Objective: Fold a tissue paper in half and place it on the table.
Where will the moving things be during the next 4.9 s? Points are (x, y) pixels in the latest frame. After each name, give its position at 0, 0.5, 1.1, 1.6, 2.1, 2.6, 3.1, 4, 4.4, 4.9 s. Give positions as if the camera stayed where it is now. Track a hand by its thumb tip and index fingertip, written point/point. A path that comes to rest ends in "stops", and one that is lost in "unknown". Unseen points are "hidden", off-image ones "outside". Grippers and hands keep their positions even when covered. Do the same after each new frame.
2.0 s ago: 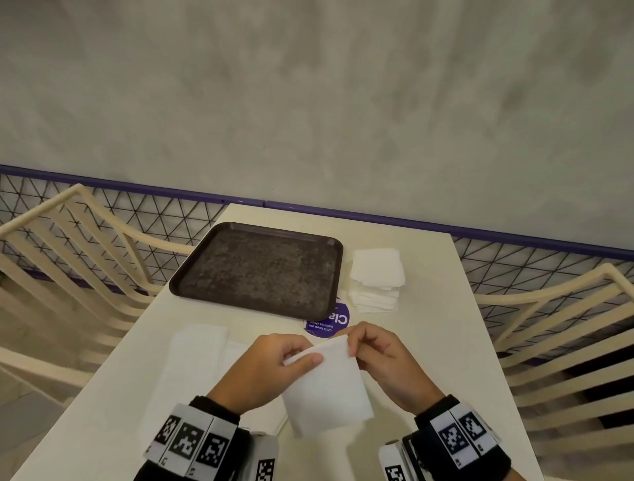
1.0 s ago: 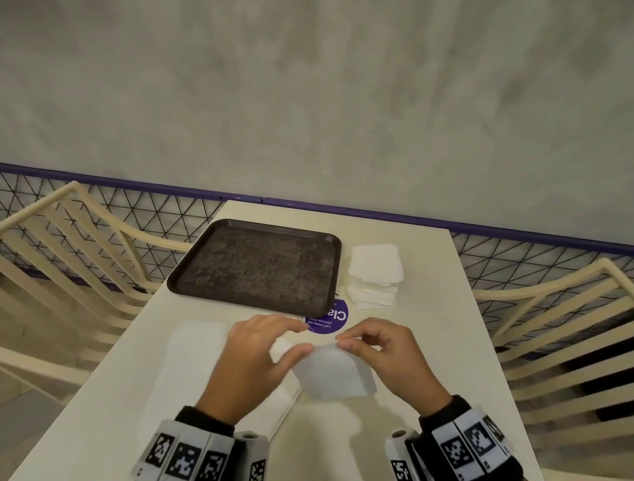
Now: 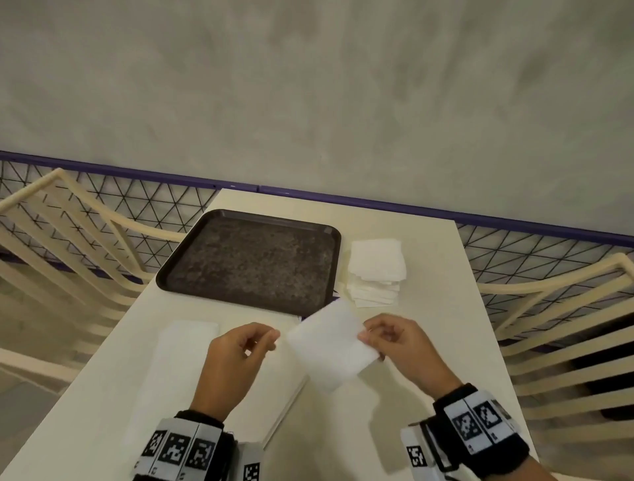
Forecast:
white tissue paper: (332, 343) (375, 254) (377, 260) stops
white tissue paper: hidden (274, 389) (284, 397) (302, 393) (309, 402) (304, 402) (303, 380) (323, 405) (326, 404) (316, 401)
left hand: (274, 334)/(280, 342) (262, 383)/(242, 355) (261, 372)/(254, 374) (273, 372)/(262, 362) (319, 390)/(301, 386) (283, 373)/(278, 380) (276, 363)/(286, 355) (286, 366)/(298, 376) (285, 360)/(299, 358) (318, 364)/(320, 366)
right hand: (359, 335)/(361, 335) (394, 255)/(397, 258) (359, 311)/(366, 309) (319, 379)/(315, 383) (316, 375)/(304, 397) (349, 382)/(352, 393) (326, 351)/(318, 371) (353, 371)/(345, 378) (357, 366)/(353, 377) (344, 377)/(333, 355)

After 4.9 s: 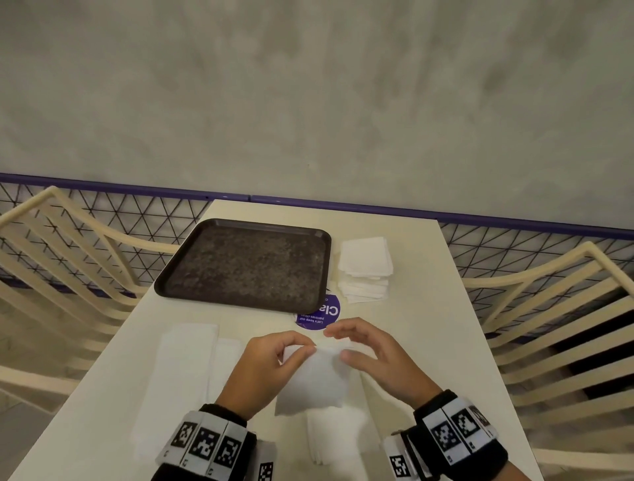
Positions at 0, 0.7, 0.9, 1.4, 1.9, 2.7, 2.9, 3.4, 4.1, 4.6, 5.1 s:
white tissue paper: (315, 379) (339, 373) (329, 386) (317, 371) (363, 292) (365, 257) stops
white tissue paper: hidden (342, 431) (342, 431) (342, 431) (342, 431) (342, 431) (342, 431) (333, 378) (325, 364) (338, 387) (337, 387)
left hand: (315, 345)/(317, 347) (299, 340)/(295, 334) (333, 355)/(331, 352) (307, 336)/(314, 334) (310, 366)/(308, 374) (313, 391)/(302, 373) (309, 387)/(305, 381) (313, 383)/(308, 381) (314, 352)/(323, 350) (299, 356)/(316, 364) (308, 325)/(319, 336)
right hand: (339, 355)/(328, 336) (351, 340)/(347, 342) (331, 348)/(329, 350) (335, 364)/(333, 336) (383, 288)/(376, 290) (377, 263)/(394, 250) (370, 297)/(378, 280) (342, 380)/(363, 386) (342, 368)/(332, 349) (357, 356)/(351, 353) (353, 351)/(357, 356)

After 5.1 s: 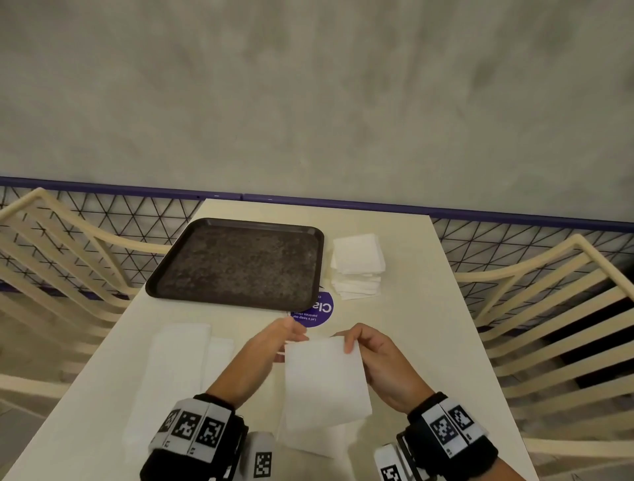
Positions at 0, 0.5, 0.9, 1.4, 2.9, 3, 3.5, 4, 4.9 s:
white tissue paper: (326, 383) (320, 378) (327, 383) (326, 381) (357, 252) stops
white tissue paper: hidden (315, 431) (315, 431) (315, 431) (315, 431) (315, 431) (318, 393) (334, 385) (325, 376)
left hand: (298, 322)/(310, 332) (321, 352)/(318, 352) (318, 357)/(310, 358) (320, 352)/(321, 355) (300, 375)/(293, 371) (298, 373)/(293, 375) (297, 366)/(285, 373) (298, 365)/(283, 349) (284, 351)/(305, 359)
right hand: (345, 347)/(348, 352) (328, 346)/(326, 345) (333, 347)/(329, 349) (330, 349)/(335, 345) (370, 267)/(385, 257) (359, 295)/(371, 291) (338, 358)/(345, 358) (352, 346)/(367, 353) (350, 344)/(344, 350)

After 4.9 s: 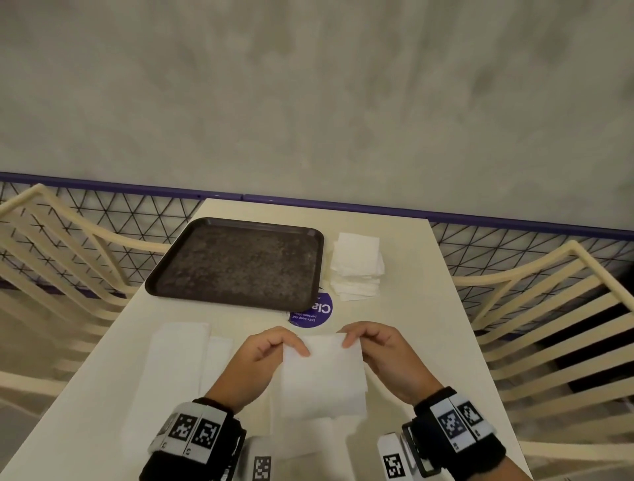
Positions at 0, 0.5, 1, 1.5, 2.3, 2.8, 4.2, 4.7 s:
white tissue paper: (323, 377) (312, 382) (308, 390) (314, 383) (360, 252) stops
white tissue paper: hidden (294, 443) (294, 443) (294, 443) (294, 443) (294, 443) (341, 398) (353, 382)
left hand: (285, 350)/(306, 358) (296, 341)/(298, 347) (285, 351)/(285, 356) (290, 351)/(295, 354) (291, 378)/(293, 375) (290, 356)/(280, 329) (330, 357)/(328, 370) (275, 380)/(275, 379)
right hand: (350, 344)/(344, 349) (333, 349)/(322, 351) (304, 353)/(301, 352) (337, 355)/(333, 341) (374, 255)/(379, 260) (368, 256)/(386, 250) (325, 373)/(326, 378) (354, 342)/(351, 348)

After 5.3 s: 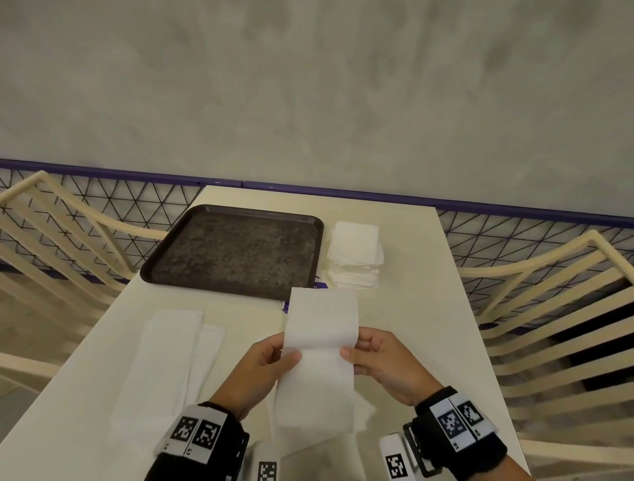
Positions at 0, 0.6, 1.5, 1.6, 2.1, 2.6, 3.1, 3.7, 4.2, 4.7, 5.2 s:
white tissue paper: (319, 357) (317, 379) (323, 379) (319, 379) (320, 380) (325, 362) (353, 267) (355, 243) stops
white tissue paper: (302, 438) (302, 438) (302, 438) (302, 438) (302, 438) (302, 438) (302, 438) (295, 348) (300, 310) (310, 350) (317, 384)
left hand: (300, 352)/(314, 340) (284, 346)/(299, 350) (304, 338)/(312, 337) (305, 338)/(311, 336) (320, 354)/(320, 353) (304, 340)/(299, 346) (288, 342)/(286, 339) (287, 349)/(272, 336) (295, 320)/(289, 316) (287, 339)/(300, 330) (281, 324)/(295, 325)
right hand: (340, 351)/(329, 336) (353, 347)/(334, 353) (357, 349)/(344, 353) (354, 359)/(336, 330) (322, 348)/(318, 348) (334, 344)/(342, 343) (368, 263)/(369, 269) (369, 240)/(385, 234) (315, 332)/(315, 318) (328, 335)/(319, 327) (350, 334)/(339, 350)

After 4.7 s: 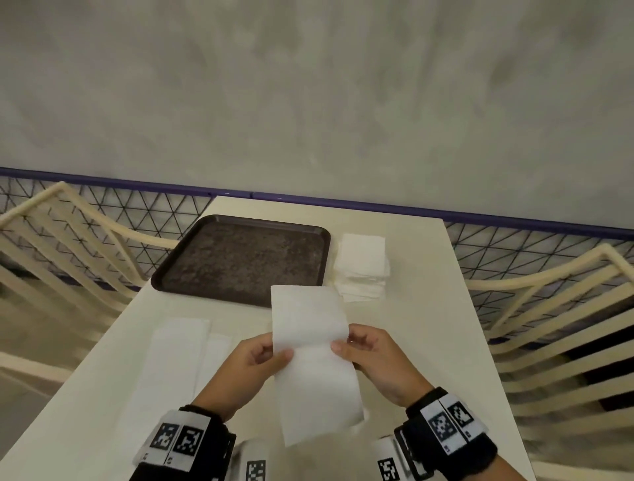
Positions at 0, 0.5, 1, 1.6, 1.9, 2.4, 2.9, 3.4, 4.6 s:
white tissue paper: (314, 362) (321, 392) (319, 384) (325, 397) (329, 392) (335, 309) (363, 256) stops
white tissue paper: hidden hidden hidden hidden hidden hidden (181, 357) (187, 384) (239, 374)
stack of long white tissues: (173, 375) (173, 375) (173, 375) (173, 375) (173, 375) (173, 375) (173, 375) (197, 395) (240, 446)
left hand: (292, 349)/(306, 341) (286, 335)/(300, 335) (316, 351)/(317, 349) (326, 364)/(314, 363) (326, 360)/(317, 365) (286, 313)/(293, 314) (179, 370)/(159, 359) (166, 391)/(151, 389) (227, 350)/(232, 358)
right hand: (333, 347)/(324, 338) (354, 346)/(343, 362) (321, 354)/(319, 347) (332, 366)/(336, 368) (335, 361)/(342, 364) (351, 303)/(360, 313) (375, 252)/(382, 256) (349, 280)/(363, 264) (262, 357)/(270, 366)

